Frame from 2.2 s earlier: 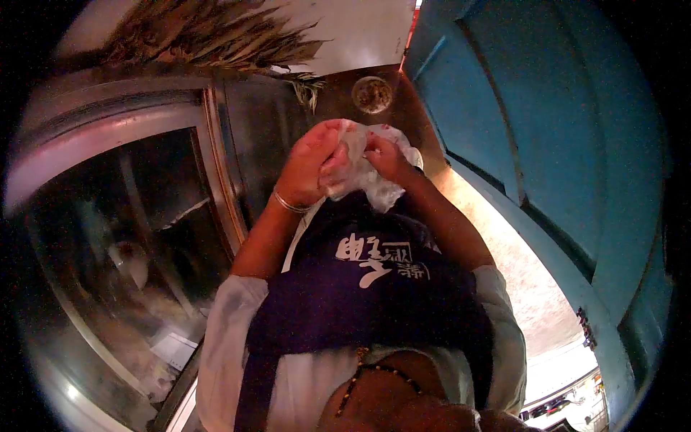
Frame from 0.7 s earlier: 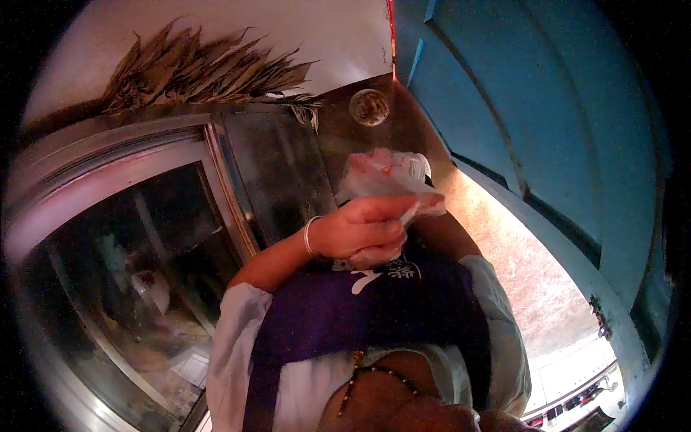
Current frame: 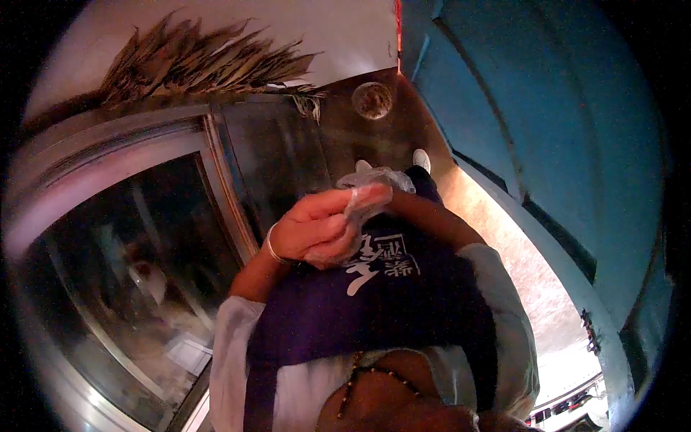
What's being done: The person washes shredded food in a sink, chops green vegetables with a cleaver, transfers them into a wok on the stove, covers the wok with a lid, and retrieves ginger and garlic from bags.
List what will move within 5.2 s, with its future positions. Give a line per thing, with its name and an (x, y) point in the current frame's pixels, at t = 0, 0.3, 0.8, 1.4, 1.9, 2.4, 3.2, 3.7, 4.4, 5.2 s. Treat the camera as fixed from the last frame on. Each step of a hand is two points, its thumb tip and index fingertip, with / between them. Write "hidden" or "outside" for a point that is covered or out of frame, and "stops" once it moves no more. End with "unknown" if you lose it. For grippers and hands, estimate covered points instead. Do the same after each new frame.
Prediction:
thin translucent plastic bag: (373, 194) (388, 197) (413, 199) (410, 202) (383, 173) (395, 197) (377, 179) (382, 201) (350, 189) (347, 116)
bunch of three garlic bulbs: hidden hidden hidden hidden hidden hidden (391, 181) (383, 188) (409, 162) (454, 177)
left hand: (341, 219)/(377, 189) (361, 228)/(391, 200) (392, 228)/(413, 203) (369, 239)/(401, 218) (309, 189)/(328, 163) (318, 214)/(366, 141) (340, 175)/(327, 128) (355, 199)/(363, 160) (315, 184)/(328, 160) (331, 111)/(334, 99)
right hand: (346, 195)/(342, 183) (366, 188)/(363, 176) (384, 190)/(381, 177) (394, 196)/(390, 181) (399, 168)/(389, 151) (365, 198)/(357, 176) (390, 182)/(385, 156) (386, 204)/(382, 165) (406, 176)/(413, 143) (451, 185)/(456, 166)

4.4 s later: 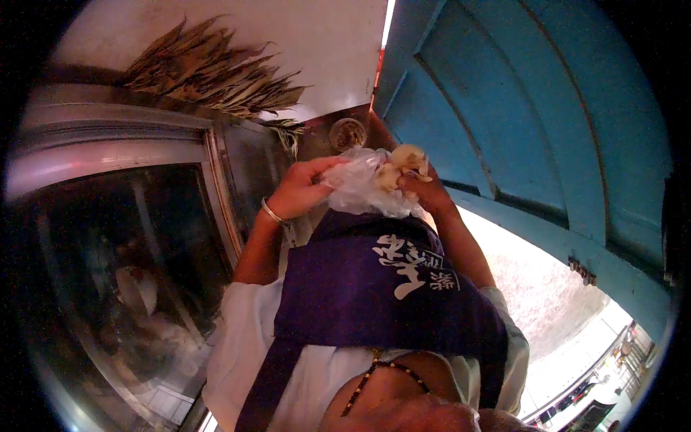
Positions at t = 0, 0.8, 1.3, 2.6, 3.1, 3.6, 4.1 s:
thin translucent plastic bag: (362, 186) (334, 143) (359, 132) hidden hidden hidden hidden
bunch of three garlic bulbs: (402, 168) (437, 182) (449, 217) (558, 330) (591, 308) (612, 285) (632, 261)
loose papery garlic skins: hidden hidden hidden (564, 341) (589, 333) (606, 323) (626, 299)
left hand: (330, 183)/(343, 161) (320, 138)/(323, 127) (376, 157)/(378, 138) (568, 320)/(559, 332) (599, 299)/(594, 312) (618, 279)/(614, 286) (636, 256)/(633, 263)
right hand: (401, 179)/(403, 154) (435, 188)/(437, 173) (448, 225)/(453, 208) (561, 334)/(568, 335) (591, 327)/(592, 323) (606, 320)/(606, 318) (626, 296)/(626, 294)

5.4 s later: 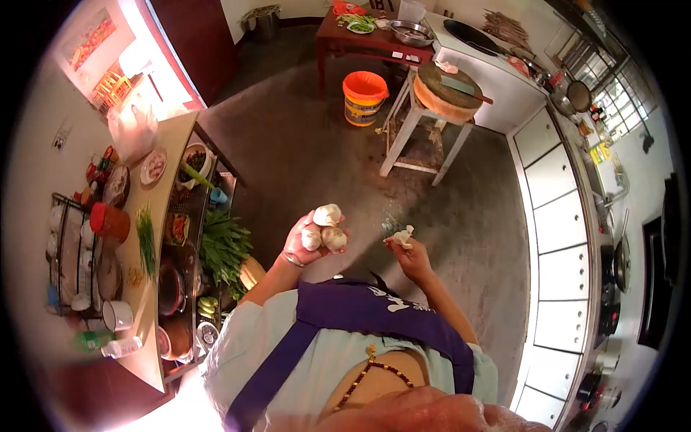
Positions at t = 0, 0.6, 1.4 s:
bunch of three garlic bulbs: (325, 229) (354, 89) (338, 50)
loose papery garlic skins: (402, 237) (397, 93) (368, 64)
left hand: (311, 210)/(333, 211) (343, 80)/(356, 82) (330, 47)/(341, 50)
right hand: (395, 243)/(391, 243) (395, 96)/(396, 101) (371, 65)/(373, 66)

